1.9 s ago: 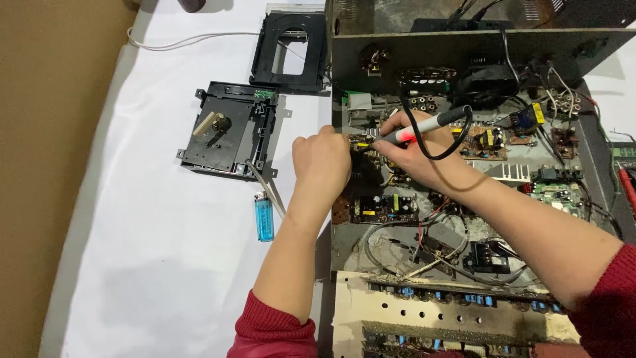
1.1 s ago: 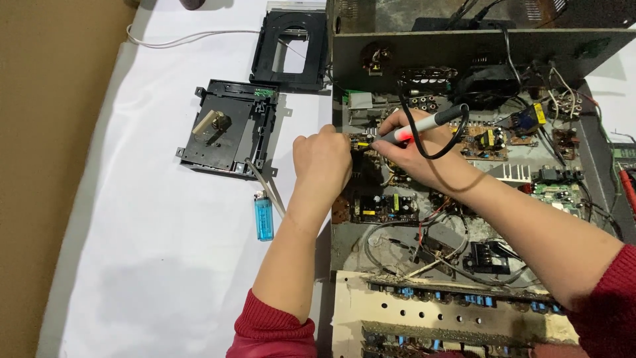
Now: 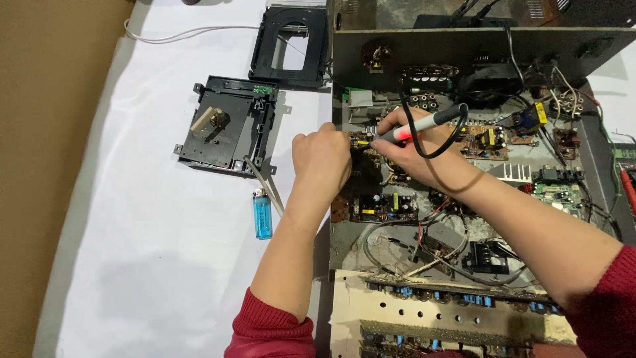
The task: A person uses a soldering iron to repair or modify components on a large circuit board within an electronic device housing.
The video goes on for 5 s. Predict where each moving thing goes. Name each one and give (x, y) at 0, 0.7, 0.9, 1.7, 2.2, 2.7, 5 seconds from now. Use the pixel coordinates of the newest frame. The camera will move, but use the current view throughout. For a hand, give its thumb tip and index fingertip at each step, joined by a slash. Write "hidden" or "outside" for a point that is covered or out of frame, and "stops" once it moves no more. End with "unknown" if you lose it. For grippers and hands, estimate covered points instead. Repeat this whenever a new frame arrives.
white and grey soldering iron with red light: (407, 131) (411, 99) (403, 97) (379, 86) (378, 89) (487, 74) (468, 118)
right hand: (374, 141)/(379, 132) (377, 117)/(383, 110) (371, 119)/(378, 111) (358, 107)/(364, 109) (357, 117)/(360, 114) (435, 96)/(443, 88) (438, 110)/(429, 105)

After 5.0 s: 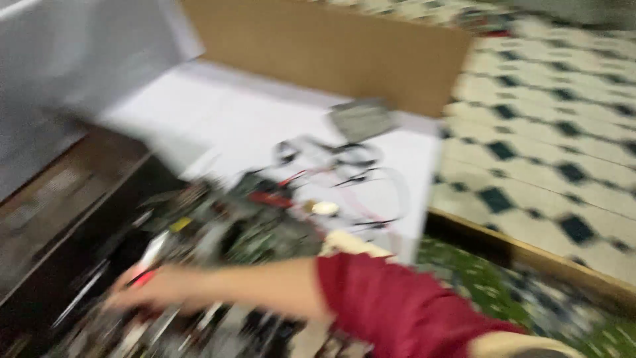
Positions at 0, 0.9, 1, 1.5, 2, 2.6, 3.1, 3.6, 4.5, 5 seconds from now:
white and grey soldering iron with red light: (145, 272) (120, 244) (119, 250) (116, 276) (118, 282) (118, 285) (119, 285) (119, 285) (118, 291) (119, 282)
right hand: (105, 305)/(104, 302) (97, 292)/(105, 276) (97, 297)/(104, 280) (92, 319)/(95, 303) (91, 326)/(96, 307) (94, 326)/(97, 311) (97, 325)/(99, 311) (96, 326)/(99, 311) (92, 332)/(97, 316) (93, 324)/(98, 309)

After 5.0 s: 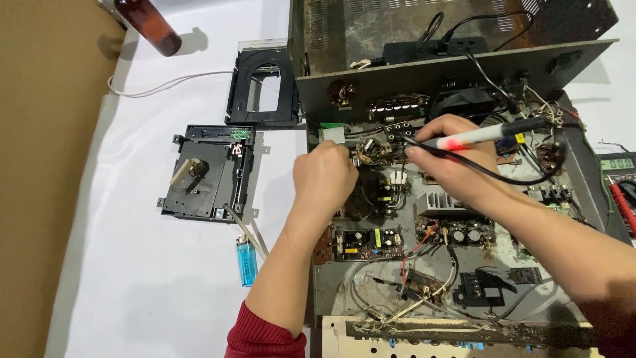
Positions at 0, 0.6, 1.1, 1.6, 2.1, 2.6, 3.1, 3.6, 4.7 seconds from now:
white and grey soldering iron with red light: (457, 141) (416, 127) (409, 141) (429, 129) (443, 125) (447, 122) (441, 126) (436, 129) (431, 130)
left hand: (341, 169)/(342, 169) (337, 169)/(343, 165) (341, 170)/(349, 168) (339, 172)/(346, 167) (342, 171)/(345, 166) (357, 173)/(360, 170) (362, 178)/(363, 174) (361, 179)/(363, 174) (359, 174)/(364, 173)
right hand: (411, 150)/(419, 142) (381, 140)/(385, 136) (374, 140)/(381, 142) (388, 139)/(396, 135) (402, 134)/(406, 129) (411, 132)/(414, 127) (410, 135)/(408, 132) (405, 136)/(406, 134) (402, 139)/(405, 139)

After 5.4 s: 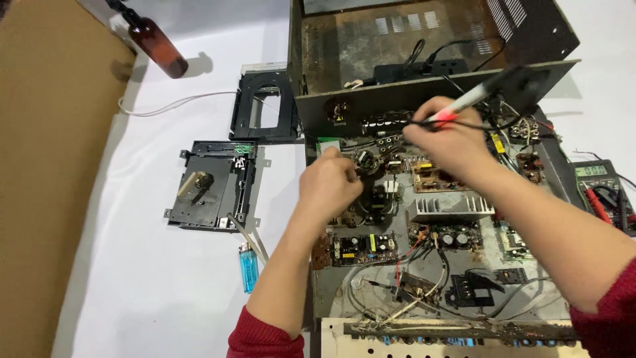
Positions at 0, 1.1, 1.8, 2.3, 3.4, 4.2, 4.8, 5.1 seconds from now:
white and grey soldering iron with red light: (449, 114) (465, 149) (459, 156) (455, 157) (455, 157) (452, 153) (518, 114) (512, 124)
left hand: (353, 186)/(350, 184) (382, 178)/(379, 176) (381, 179)/(378, 182) (382, 177)/(378, 179) (384, 178)/(378, 175) (383, 174)/(378, 174) (384, 176)/(381, 179) (408, 180)/(402, 179)
right hand: (408, 131)/(413, 128) (435, 159)/(437, 151) (431, 159)/(433, 154) (428, 161)/(430, 155) (426, 163)/(430, 156) (425, 161)/(429, 153) (468, 126)/(473, 124) (468, 147)/(471, 141)

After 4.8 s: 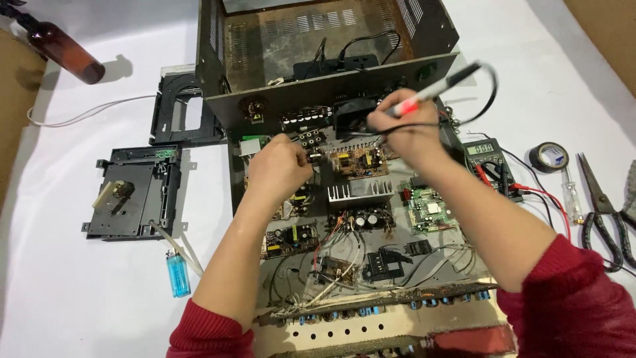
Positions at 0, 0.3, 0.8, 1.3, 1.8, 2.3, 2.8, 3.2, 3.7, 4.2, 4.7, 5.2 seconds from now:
white and grey soldering iron with red light: (409, 104) (405, 114) (392, 142) (386, 147) (383, 146) (383, 148) (381, 147) (407, 138) (394, 142) (390, 147) (391, 146) (399, 141)
left hand: (305, 169)/(303, 172) (324, 171)/(320, 171) (323, 174)/(322, 170) (322, 178)/(321, 172) (329, 170)/(327, 167) (328, 169)/(325, 165) (329, 171)/(326, 163) (330, 164)/(326, 160) (339, 164)/(335, 162) (335, 161)/(336, 167) (336, 161)/(337, 167) (341, 165)/(336, 163)
right hand: (371, 118)/(375, 116) (371, 137)/(374, 131) (369, 150)/(370, 146) (362, 154)/(366, 151) (360, 153)/(363, 150) (358, 151)/(362, 149) (358, 151)/(362, 148) (379, 149)/(383, 142) (373, 151)/(376, 146) (369, 153)/(373, 149) (370, 152)/(374, 149) (377, 148)/(380, 144)

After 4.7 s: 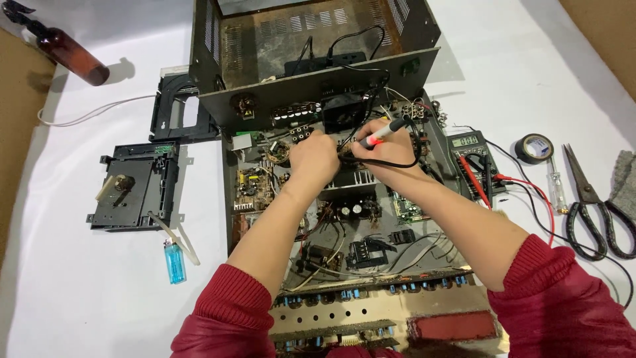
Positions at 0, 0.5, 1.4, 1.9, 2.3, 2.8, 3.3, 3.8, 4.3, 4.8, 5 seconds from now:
white and grey soldering iron with red light: (375, 138) (382, 133) (424, 138) (418, 140) (418, 141) (416, 142) (425, 136) (521, 131) (532, 177) (481, 184) (484, 187)
left hand: (324, 154)/(327, 160) (329, 158)/(325, 156) (344, 156)/(344, 157) (354, 163)/(346, 156) (358, 165)/(346, 156) (360, 167)/(348, 155) (358, 162)/(347, 155) (351, 188)/(344, 188) (397, 189)/(389, 190) (383, 200)/(378, 196) (384, 209)/(378, 201)
right hand: (355, 144)/(359, 141) (361, 140)/(364, 136) (398, 146)/(398, 141) (394, 146)/(396, 144) (394, 148)/(396, 145) (395, 148)/(396, 145) (398, 143)/(401, 139) (476, 147)/(478, 147) (485, 170)/(491, 172) (444, 181)/(449, 181) (448, 185)/(450, 188)

